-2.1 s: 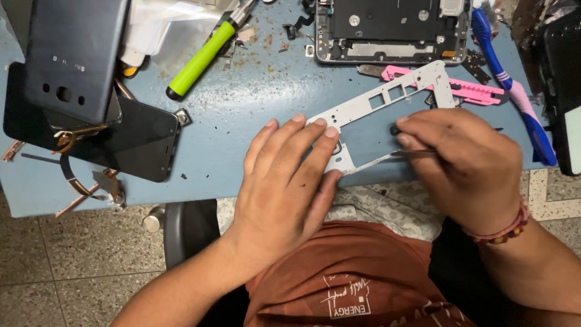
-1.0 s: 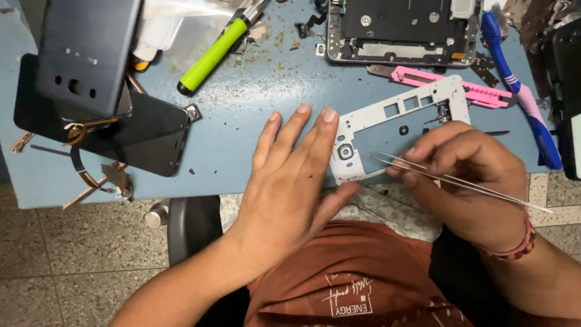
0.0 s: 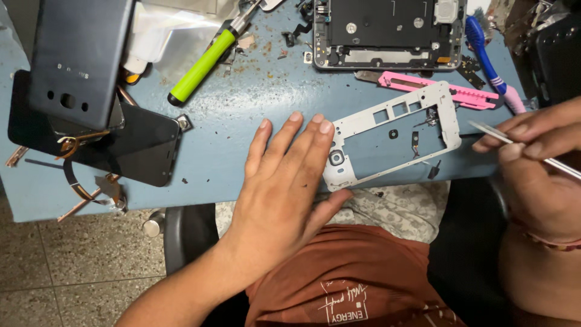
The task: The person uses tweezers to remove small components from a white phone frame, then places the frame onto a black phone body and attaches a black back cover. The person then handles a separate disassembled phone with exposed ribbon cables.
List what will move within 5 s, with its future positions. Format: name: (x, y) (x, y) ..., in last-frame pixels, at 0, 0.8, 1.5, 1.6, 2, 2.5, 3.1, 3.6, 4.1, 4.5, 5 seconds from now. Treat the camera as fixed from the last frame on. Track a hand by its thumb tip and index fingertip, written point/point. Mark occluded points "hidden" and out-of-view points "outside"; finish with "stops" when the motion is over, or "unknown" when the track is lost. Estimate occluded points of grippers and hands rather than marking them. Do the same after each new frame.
white phone frame: (392, 134) (403, 134) (376, 144) (369, 168) (351, 189) (347, 181) (342, 192) (355, 207) (360, 190) (339, 169) (319, 169)
metal tweezers: (540, 156) (495, 181) (517, 172) (526, 168) (493, 171) (435, 156) (421, 165) (434, 174) (448, 186) (371, 207) (345, 200)
small black camera lens cover: (393, 134) (393, 134) (393, 134) (393, 134) (393, 134) (388, 134) hidden hidden hidden hidden (310, 180)
left hand: (345, 197)/(324, 127) (353, 197)/(332, 124) (321, 223)/(273, 128) (316, 237)/(278, 136) (301, 242)/(293, 146) (299, 225)/(294, 146) (299, 233)/(292, 153) (302, 245)/(306, 162) (308, 231)/(306, 155) (307, 234)/(301, 155) (300, 233)/(293, 154)
right hand: (509, 144)/(527, 146) (445, 190)/(447, 161) (472, 153)/(474, 144) (476, 148)/(481, 143) (449, 145)/(452, 143) (390, 144)/(391, 130) (388, 155)/(386, 144) (402, 165)/(383, 142) (391, 176)/(396, 159) (340, 211)/(327, 195) (319, 203)/(302, 188)

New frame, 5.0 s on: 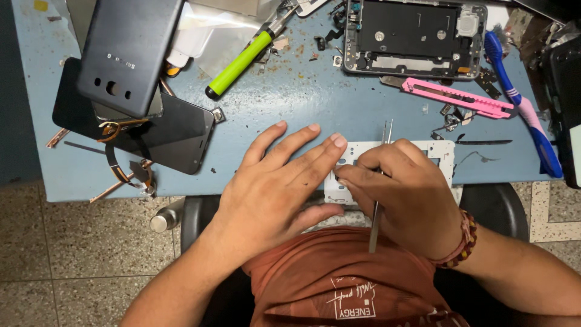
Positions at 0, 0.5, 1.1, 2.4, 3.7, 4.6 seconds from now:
white phone frame: (361, 154) (363, 151) (366, 149) (366, 152) (396, 158) (405, 177)
metal tweezers: (380, 186) (382, 183) (404, 176) (387, 182) (424, 209) (503, 207)
small black camera lens cover: (339, 172) (341, 174) (341, 171) (342, 172) (350, 172) (353, 185)
left hand: (337, 214)/(341, 138) (339, 212)/(341, 136) (338, 210)/(341, 135) (344, 212)/(332, 166) (350, 213)/(341, 174) (356, 229)/(351, 178)
right hand: (354, 189)/(341, 172) (349, 191)/(348, 171) (361, 183)/(365, 161) (354, 184)/(353, 172) (380, 199)/(395, 198) (470, 197)/(446, 177)

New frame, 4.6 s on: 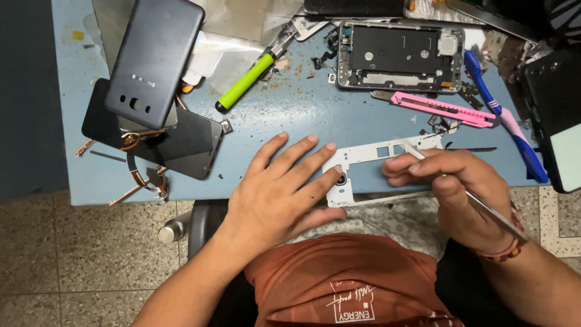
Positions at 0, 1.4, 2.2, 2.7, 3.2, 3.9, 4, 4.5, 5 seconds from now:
white phone frame: (383, 169) (380, 193) (375, 203) (356, 281) (377, 256) (393, 231) (399, 208) (391, 172) (408, 204)
metal tweezers: (466, 192) (450, 76) (441, 115) (436, 226) (445, 219) (516, 219) (526, 218) (524, 231) (522, 211)
small black camera lens cover: (341, 180) (336, 197) (334, 204) (312, 254) (325, 234) (351, 209) (366, 181) (394, 144) (450, 187)
black phone body: (400, 56) (399, 59) (405, 60) (398, 160) (396, 153) stops
left hand: (342, 217)/(336, 170) (337, 233)/(336, 173) (331, 238)/(335, 178) (293, 294)/(317, 227) (306, 274)/(328, 205) (338, 248)/(345, 170) (343, 225)/(323, 140) (364, 184)/(379, 162) (412, 180)/(416, 206)
right hand: (438, 183)/(418, 168) (413, 103)/(438, 74) (415, 112)/(433, 103) (402, 207)/(431, 214) (399, 202)/(421, 201) (454, 224)/(494, 217) (458, 217)/(498, 213) (466, 217)/(502, 223) (457, 227)/(510, 226)

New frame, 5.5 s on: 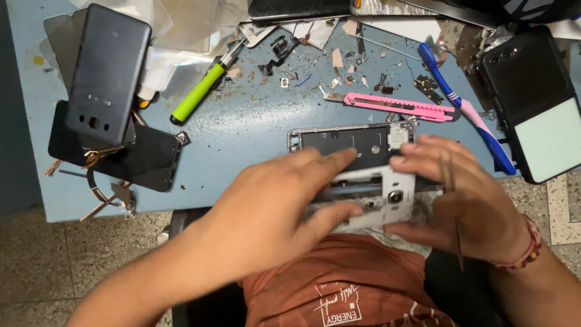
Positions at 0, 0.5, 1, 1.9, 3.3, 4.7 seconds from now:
white phone frame: (356, 200) (358, 160) (361, 151) (359, 151) (346, 154) (335, 158)
metal tweezers: (453, 207) (455, 175) (458, 160) (456, 158) (435, 164) (384, 211)
small black camera lens cover: (395, 196) (393, 158) (397, 146) (392, 144) (382, 148) hidden
black phone body: (352, 150) (352, 150) (363, 151) (362, 152) (348, 151) (337, 153)
left hand: (353, 219)/(353, 164) (348, 201)/(356, 137) (356, 185)/(359, 126) (351, 183)/(352, 129) (318, 192)/(309, 136) (304, 204)/(311, 153)
right hand: (392, 235)/(437, 228) (393, 203)/(442, 173) (401, 188)/(447, 156) (399, 182)/(444, 156) (385, 180)/(426, 166) (353, 198)/(359, 203)

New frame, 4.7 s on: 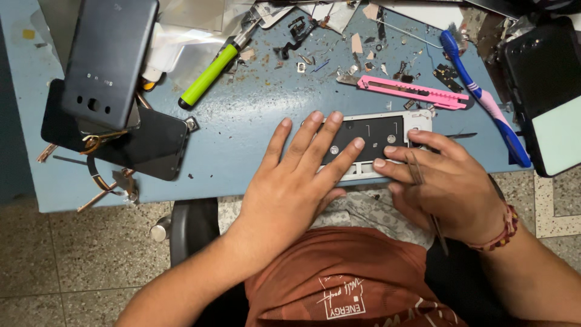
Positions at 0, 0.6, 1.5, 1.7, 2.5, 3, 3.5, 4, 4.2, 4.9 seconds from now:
white phone frame: (370, 147) (378, 153) (385, 152) (385, 152) (385, 152) (385, 152) (385, 152) (385, 152) (385, 152) hidden
metal tweezers: (427, 202) (438, 207) (453, 204) (457, 205) (459, 209) (499, 269) (546, 187) (525, 170) (515, 156) (480, 149)
small black camera lens cover: hidden hidden hidden hidden (442, 148) (442, 148) hidden hidden hidden (422, 122)
black phone body: (369, 143) (377, 149) (384, 149) (384, 149) (384, 149) (384, 149) (384, 149) (384, 149) hidden hidden
black Samsung back cover: (109, 56) (109, 56) (123, 46) (119, 44) (185, 68) (380, 184) (393, 157) (376, 154) (374, 144) (371, 136)
left hand: (342, 195)/(358, 140) (349, 208)/(364, 149) (173, 81)/(90, 6) (169, 76)/(78, 1) (237, 105)/outside (412, 208)/(336, 117) (388, 218)/(407, 158) (393, 195)/(411, 150) (389, 181)/(404, 138) (380, 169)/(393, 125)
right hand: (392, 188)/(398, 193) (403, 193)/(423, 205) (413, 194)/(440, 211) (412, 195)/(445, 210) (410, 205)/(447, 213) (424, 258)/(433, 235) (480, 171)/(519, 170) (466, 151)/(506, 152) (452, 144)/(499, 150) (429, 138)/(472, 147)

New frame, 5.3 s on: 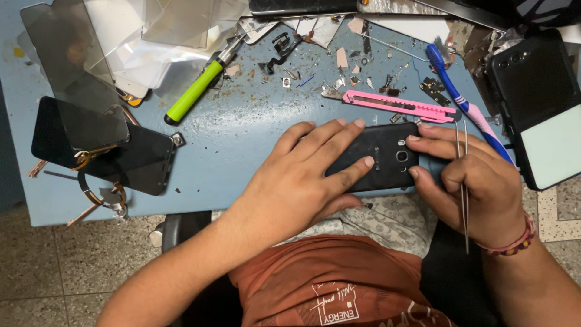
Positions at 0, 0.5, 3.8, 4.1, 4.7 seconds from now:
metal tweezers: (464, 186) (470, 197) (460, 186) (459, 186) (485, 189)
small black camera lens cover: (402, 156) (404, 168) hidden hidden hidden
black Samsung back cover: (358, 159) (356, 171) hidden hidden hidden
disassembled phone with ribbon cables: hidden hidden hidden (179, 35) (328, 159)
left hand: (358, 209)/(370, 161) (364, 228)/(381, 168) unknown
right hand: (412, 171)/(456, 186) (416, 182)/(463, 202) (410, 170)/(450, 187) (409, 170)/(448, 187) (444, 160)/(470, 182)

